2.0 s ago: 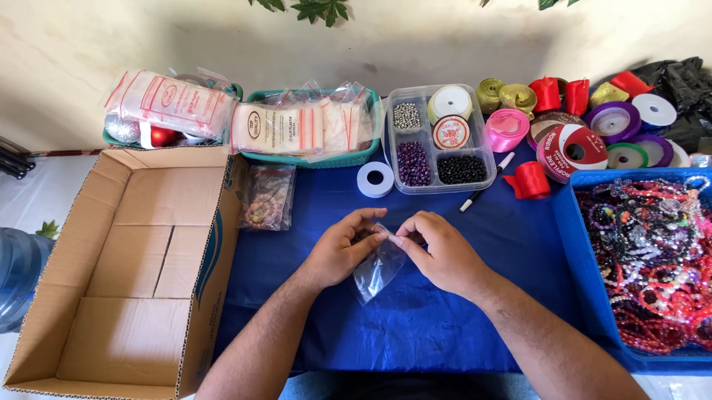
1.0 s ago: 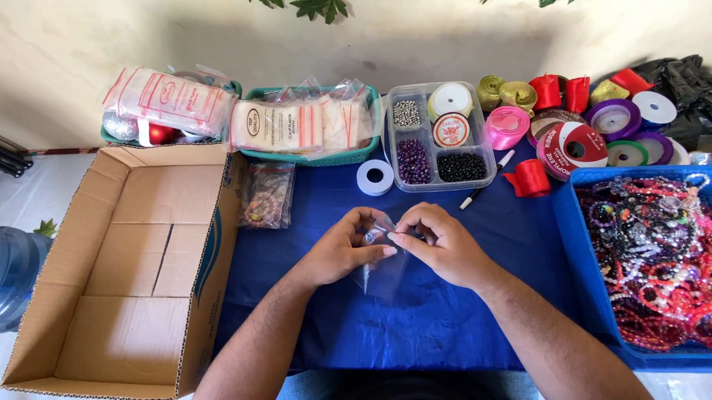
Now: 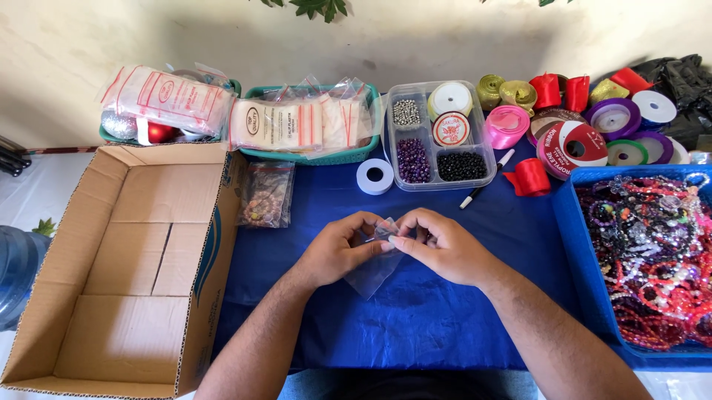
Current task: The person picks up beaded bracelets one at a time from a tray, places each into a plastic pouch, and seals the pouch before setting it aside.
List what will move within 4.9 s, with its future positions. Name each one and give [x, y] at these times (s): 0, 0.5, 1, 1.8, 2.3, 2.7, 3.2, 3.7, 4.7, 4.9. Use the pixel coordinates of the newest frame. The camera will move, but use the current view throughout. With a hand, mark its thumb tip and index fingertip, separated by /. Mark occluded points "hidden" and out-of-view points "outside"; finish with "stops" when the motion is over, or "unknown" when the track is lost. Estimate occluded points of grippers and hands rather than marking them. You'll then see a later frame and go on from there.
clear zip pouch: [376, 260] [378, 257] [382, 259] [382, 260] [390, 262] [389, 249] [391, 241] [388, 243] [402, 251] [403, 252]
purple beaded bracelet: hidden [421, 237] [417, 230] [410, 229] [395, 246] [391, 245] [386, 260] [386, 263] [398, 268] [401, 268]
left hand: [386, 252]/[386, 229] [382, 239]/[389, 222] [384, 241]/[391, 229] [382, 233]/[395, 227] [391, 248]/[397, 234] [382, 230]/[386, 220] [385, 237]/[386, 220] [369, 214]/[373, 219] [378, 223]/[392, 223] [380, 225]/[392, 224]
right hand: [399, 245]/[404, 242] [418, 237]/[420, 221] [414, 223]/[410, 220] [416, 218]/[408, 213] [404, 230]/[406, 223] [408, 230]/[414, 205] [408, 220]/[406, 221] [409, 220]/[407, 222] [398, 227]/[396, 227] [398, 227]/[396, 227]

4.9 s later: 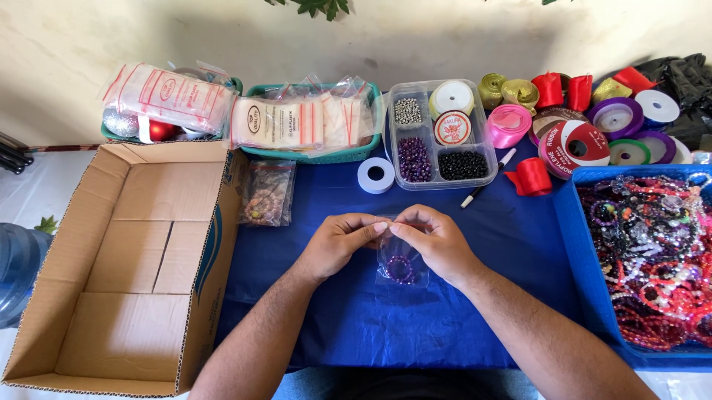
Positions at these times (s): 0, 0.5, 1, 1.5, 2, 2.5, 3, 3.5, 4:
clear zip pouch: [402, 252] [399, 250] [390, 247] [389, 240] [385, 222] [262, 205] [256, 203] [258, 202] [261, 198]
purple beaded bracelet: [399, 269] [397, 267] [387, 265] [386, 256] [385, 244] [262, 226] [255, 217] hidden hidden
left hand: [379, 226]/[390, 224] [377, 226]/[384, 228] [366, 224]/[371, 228] [362, 216]/[369, 218] [339, 205]/[347, 194] [384, 261]/[378, 244] [390, 262]/[379, 244] [394, 255]/[391, 246] [393, 255]/[390, 244]
right hand: [397, 227]/[395, 228] [396, 228]/[395, 230] [405, 226]/[409, 231] [410, 222]/[396, 214] [394, 247]/[392, 240] [262, 222]/[273, 219] [260, 213]/[275, 192] [259, 216]/[255, 207] [271, 224]/[257, 213]

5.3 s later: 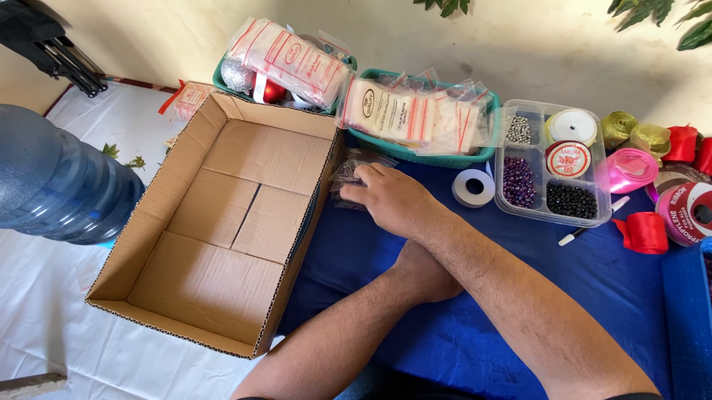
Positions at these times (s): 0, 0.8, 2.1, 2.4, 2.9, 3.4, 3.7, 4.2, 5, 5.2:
purple bracelet with colorful charm: hidden hidden hidden hidden outside [481, 277] [473, 277] [466, 277] [465, 274] [470, 271]
clear zip pouch: hidden hidden hidden hidden hidden hidden hidden hidden [466, 131] [491, 205]
left hand: [472, 266]/[469, 254] [473, 270]/[468, 255] [455, 254]/[446, 247] [452, 251]/[442, 245] [461, 250]/[450, 245] [463, 252]/[456, 244] [465, 248]/[456, 229] [437, 138]/[434, 127] [451, 110]/[456, 111] [452, 170]/[462, 172]
right hand: [366, 203]/[351, 193] [346, 213]/[350, 167] outside [696, 306]/[710, 299] outside [475, 267]/[482, 269] [471, 266]/[480, 267] [464, 270]/[473, 268] [462, 266]/[469, 263] [484, 255]/[480, 243]

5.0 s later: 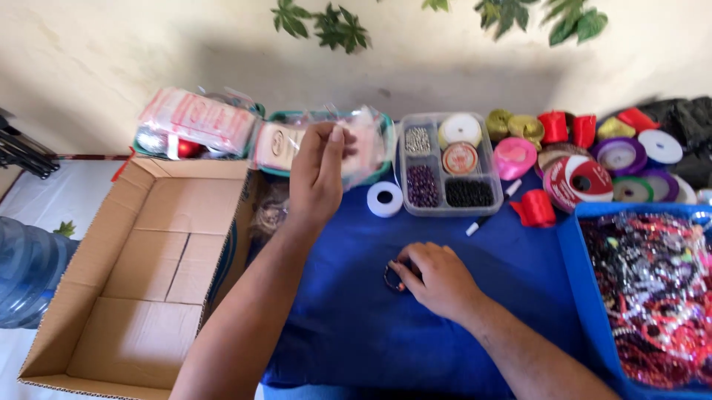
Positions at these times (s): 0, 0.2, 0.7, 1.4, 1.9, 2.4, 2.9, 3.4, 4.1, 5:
purple bracelet with colorful charm: [397, 277] [401, 273] [401, 273] [401, 273] [402, 272] [413, 262] [418, 240] [415, 245] [417, 246] [405, 267]
clear zip pouch: [356, 150] [393, 211] [394, 264] [388, 253] [391, 244] [391, 244] [393, 249] [392, 256] [390, 274] [397, 274]
left hand: [336, 135]/[345, 134] [351, 186]/[363, 186] [381, 257]/[369, 210] [395, 259]/[392, 232] [393, 249]/[395, 218] [392, 249]/[395, 217] [398, 259]/[398, 222] [400, 260]/[395, 224] [399, 261]/[402, 257] [399, 266]/[402, 246]
right hand: [394, 270]/[402, 265] [406, 256]/[404, 245] [406, 258]/[408, 264] [407, 268]/[414, 247] [411, 271]/[420, 263] [410, 272]/[416, 261] [432, 236]/[427, 229] [430, 244]/[423, 236] [433, 246]/[428, 236] [427, 253]/[419, 244]

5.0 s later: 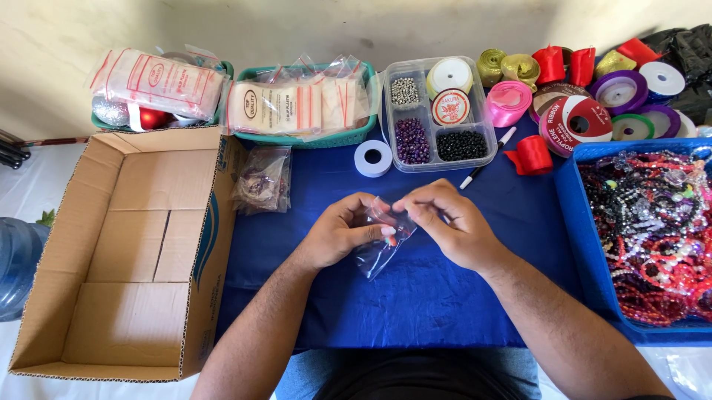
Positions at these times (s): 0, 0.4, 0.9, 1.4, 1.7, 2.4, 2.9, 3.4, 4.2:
purple bracelet with colorful charm: [389, 231] [386, 236] [386, 241] [388, 249] [404, 252] [405, 256] [397, 254] [391, 253] hidden
clear zip pouch: [382, 239] [384, 222] [386, 227] [387, 229] [400, 233] [401, 237] [393, 234] [387, 232] [366, 219]
left hand: [383, 230]/[385, 209] [382, 224]/[381, 205] [376, 208]/[379, 202] [368, 203]/[371, 209] [375, 206]/[391, 208] [379, 213]/[388, 213] [370, 206]/[375, 211] [364, 204]/[368, 209] [356, 206]/[337, 170]
right hand: [411, 214]/[402, 205] [405, 210]/[406, 208] [409, 202]/[408, 203] [407, 206]/[407, 208] [400, 215]/[400, 213] [395, 213]/[392, 214] [402, 212]/[401, 214] [413, 207]/[403, 210] [373, 259]/[365, 224]

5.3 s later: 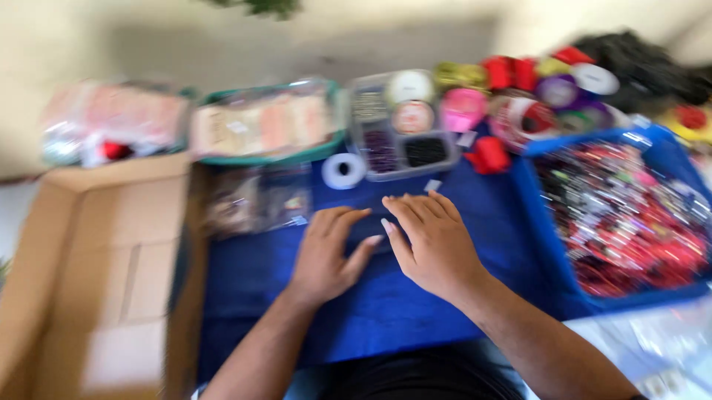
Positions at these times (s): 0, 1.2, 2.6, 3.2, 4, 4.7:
black bracelet with green charm: hidden [644, 191] [385, 228] [372, 242] [370, 256] [373, 257]
left hand: [375, 242]/[364, 211] [366, 239]/[363, 234] [371, 245]/[377, 231] [369, 241]/[368, 232] [366, 244]/[362, 239] [324, 150]/[316, 138]
right hand: [393, 233]/[387, 201] [646, 200]/[659, 195] [386, 230]/[378, 203] [378, 239]/[370, 221] [377, 253]/[379, 239] [374, 268]/[376, 248]

